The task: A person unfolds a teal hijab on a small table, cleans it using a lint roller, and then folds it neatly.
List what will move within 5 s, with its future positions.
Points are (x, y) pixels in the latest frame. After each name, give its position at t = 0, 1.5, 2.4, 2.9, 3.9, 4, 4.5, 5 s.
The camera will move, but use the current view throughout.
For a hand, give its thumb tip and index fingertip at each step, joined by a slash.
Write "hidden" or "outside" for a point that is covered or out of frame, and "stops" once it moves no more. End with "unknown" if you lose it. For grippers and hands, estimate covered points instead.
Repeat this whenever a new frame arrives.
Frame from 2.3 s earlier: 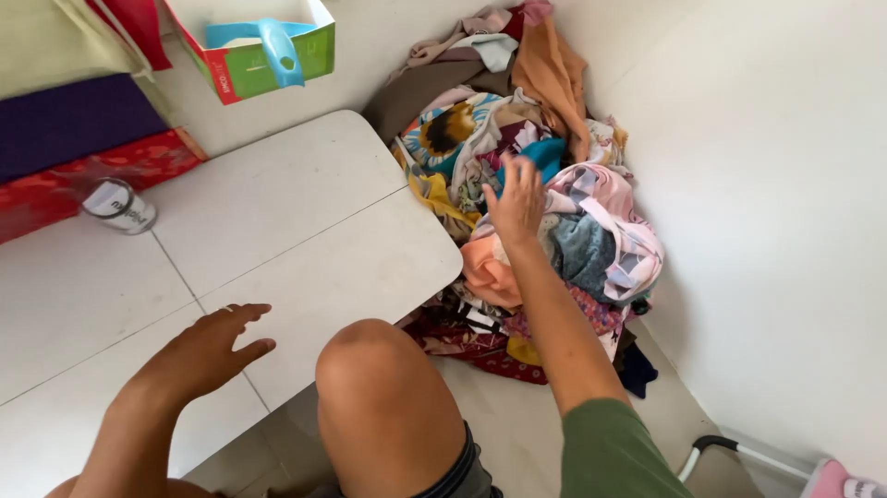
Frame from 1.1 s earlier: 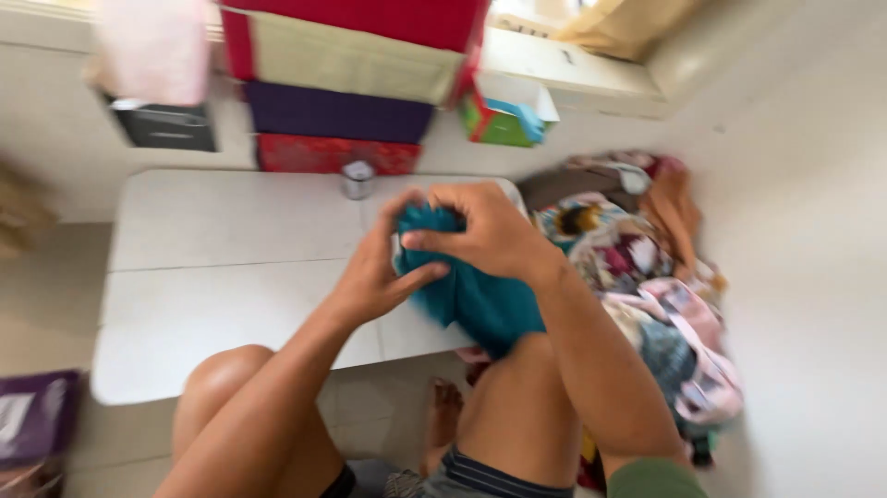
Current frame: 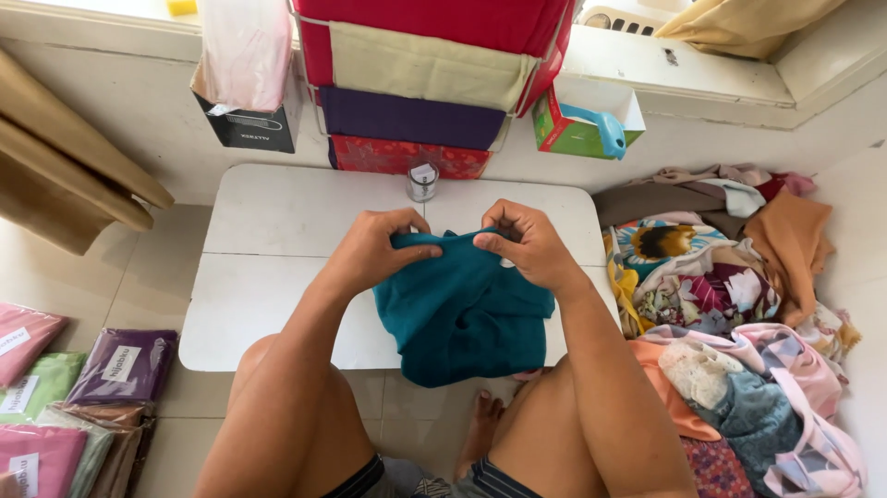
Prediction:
teal hijab: (463, 311) (449, 321) (466, 302) (476, 268) (475, 255) (473, 248) (448, 255) (393, 265)
left hand: (432, 251)/(423, 240) (428, 245)/(426, 209) (419, 258)/(415, 240) (416, 241)/(389, 258) (299, 191)/(307, 179) (297, 183)/(306, 181) (234, 167)/(257, 168) (133, 183)/(153, 181)
right hand: (474, 238)/(484, 239) (407, 294)/(430, 189) (480, 241)/(488, 235) (638, 183)/(644, 174) (751, 193)/(752, 196) (741, 188)/(743, 193) (698, 187)/(709, 189) (604, 230)/(622, 203)

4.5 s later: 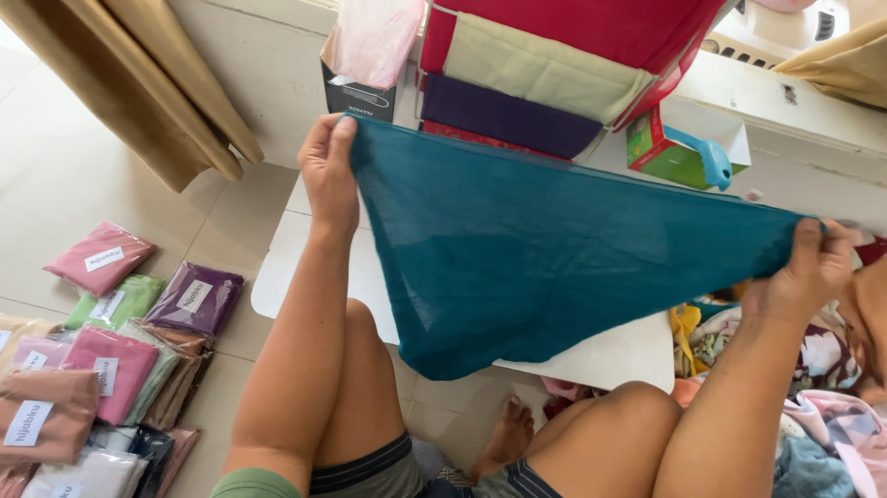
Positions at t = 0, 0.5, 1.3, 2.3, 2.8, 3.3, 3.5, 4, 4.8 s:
teal hijab: (527, 242) (467, 242) (469, 239) (471, 245) (493, 253) (482, 310) (477, 306) (468, 300) (464, 292)
left hand: (345, 121)/(364, 125) (249, 123)/(265, 124) (263, 116)/(270, 117) (260, 113)/(241, 117) (300, 131)/(254, 88) (547, 257)/(535, 222) (532, 250)/(516, 232) (514, 217)/(509, 206) (479, 184)/(473, 184)
right hand: (807, 223)/(820, 227) (694, 248)/(720, 224) (714, 214)/(730, 184) (729, 206)/(736, 181) (749, 203)/(763, 189) (530, 222)/(540, 202) (525, 224)/(542, 195) (509, 252)/(518, 220) (497, 262)/(504, 250)

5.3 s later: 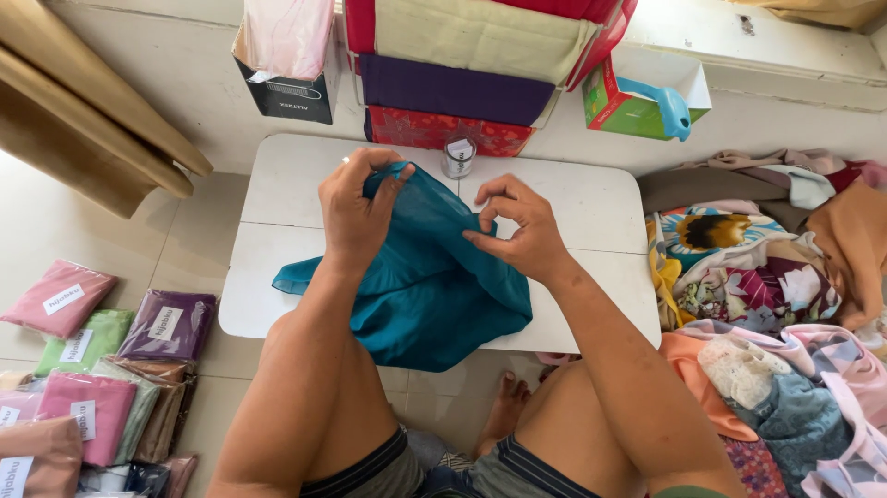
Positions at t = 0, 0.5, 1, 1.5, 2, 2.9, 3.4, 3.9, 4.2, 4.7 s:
teal hijab: (423, 277) (421, 277) (428, 270) (420, 275) (413, 257) (467, 289) (462, 293) (456, 292) (457, 283) (457, 284)
left hand: (409, 161)/(403, 162) (406, 162)/(400, 161) (395, 154)/(389, 155) (392, 152)/(384, 154) (268, 116)/(269, 127) (405, 167)/(393, 172) (439, 187)/(426, 185) (425, 180)/(405, 184) (416, 175)/(404, 182) (404, 165)/(394, 172)
right hand: (462, 233)/(484, 234) (467, 245)/(476, 237) (487, 206)/(488, 196) (484, 241)/(497, 237) (540, 236)/(539, 240) (508, 224)/(509, 224) (463, 227)/(466, 219) (465, 237)/(463, 228) (481, 210)/(476, 221) (482, 230)/(496, 231)

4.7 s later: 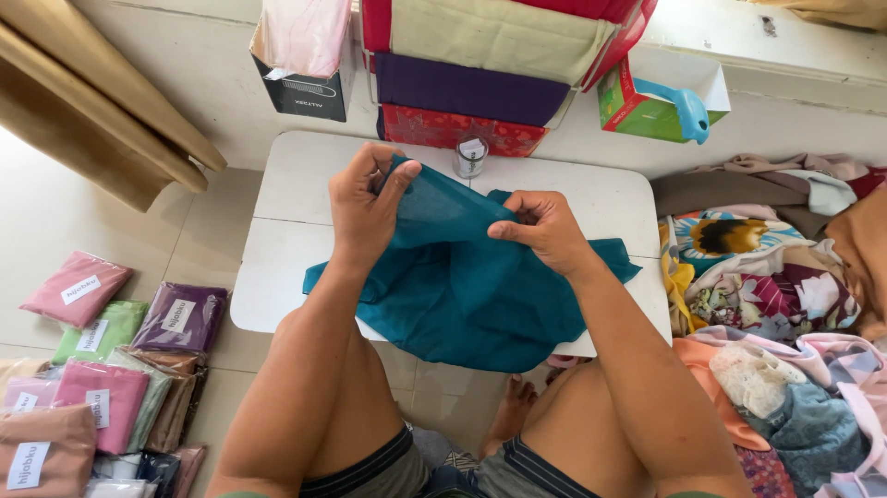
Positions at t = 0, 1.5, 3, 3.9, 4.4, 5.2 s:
teal hijab: (464, 279) (435, 266) (440, 246) (444, 250) (443, 248) (438, 243)
left hand: (414, 159)/(404, 166) (237, 125)/(248, 135) (153, 139)/(175, 143) (147, 138)/(170, 145) (151, 137)/(170, 143) (136, 143)/(155, 151)
right hand: (490, 226)/(504, 227) (503, 269)/(496, 253) (584, 238)/(595, 229) (583, 232)/(583, 239) (587, 220)/(579, 210) (596, 214)/(595, 203)

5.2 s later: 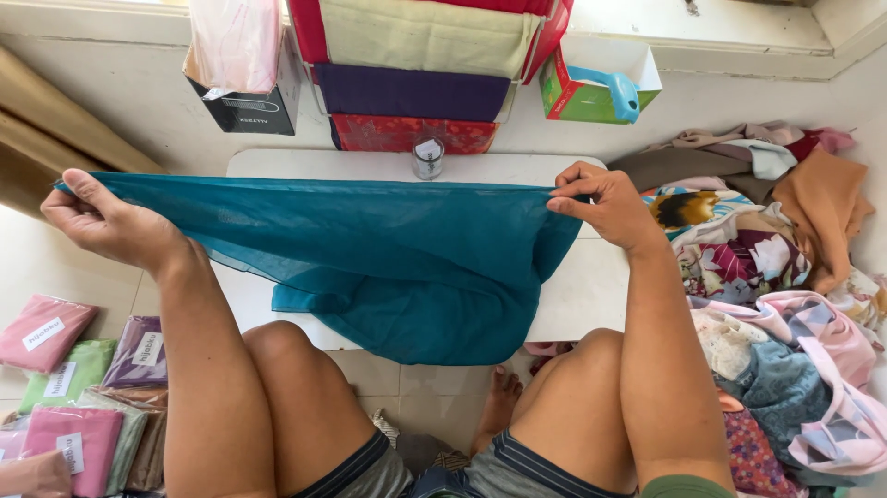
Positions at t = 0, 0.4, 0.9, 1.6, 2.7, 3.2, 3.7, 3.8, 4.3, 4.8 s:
teal hijab: (395, 252) (404, 269) (439, 299) (408, 274) (376, 245) (349, 190) (353, 197) (339, 203) (367, 276) (362, 283)
left hand: (65, 183)/(89, 189) (103, 169)/(105, 154) (434, 188)/(420, 189) (348, 156)/(333, 158) (195, 93)/(179, 99) unknown
right hand: (549, 207)/(547, 197) (536, 209)/(533, 200) (440, 227)/(444, 229) (460, 267)/(469, 270) (477, 205)/(477, 192) (500, 241)/(511, 228) (568, 224)/(569, 214) (562, 231)/(570, 229) (544, 320)/(512, 286) (556, 298)/(555, 291)

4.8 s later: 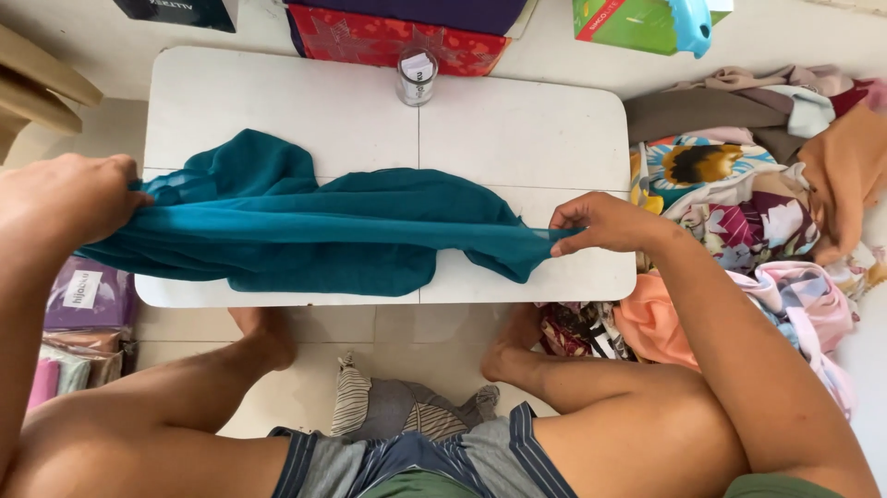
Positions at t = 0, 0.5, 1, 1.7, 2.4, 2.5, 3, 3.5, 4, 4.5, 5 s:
teal hijab: (333, 224) (325, 225) (323, 227) (310, 228) (360, 180) (370, 182) (396, 184) (401, 255) (425, 257) (387, 254) (389, 248)
left hand: (148, 197)/(119, 182) (135, 205)/(107, 196) (144, 205)/(117, 187) (123, 177)/(91, 159) (42, 17)/outside (51, 0)/outside outside outside (225, 21)/(232, 61) (365, 156)/(360, 155) (395, 172)/(384, 166)
right hand: (558, 253)/(558, 245) (587, 278)/(576, 272) (544, 233)/(538, 227) (540, 205)/(541, 199) outside/(864, 84) outside outside/(861, 96) (857, 125)/(826, 140) (762, 70)/(757, 83) (466, 179)/(471, 183) (433, 168)/(442, 175)

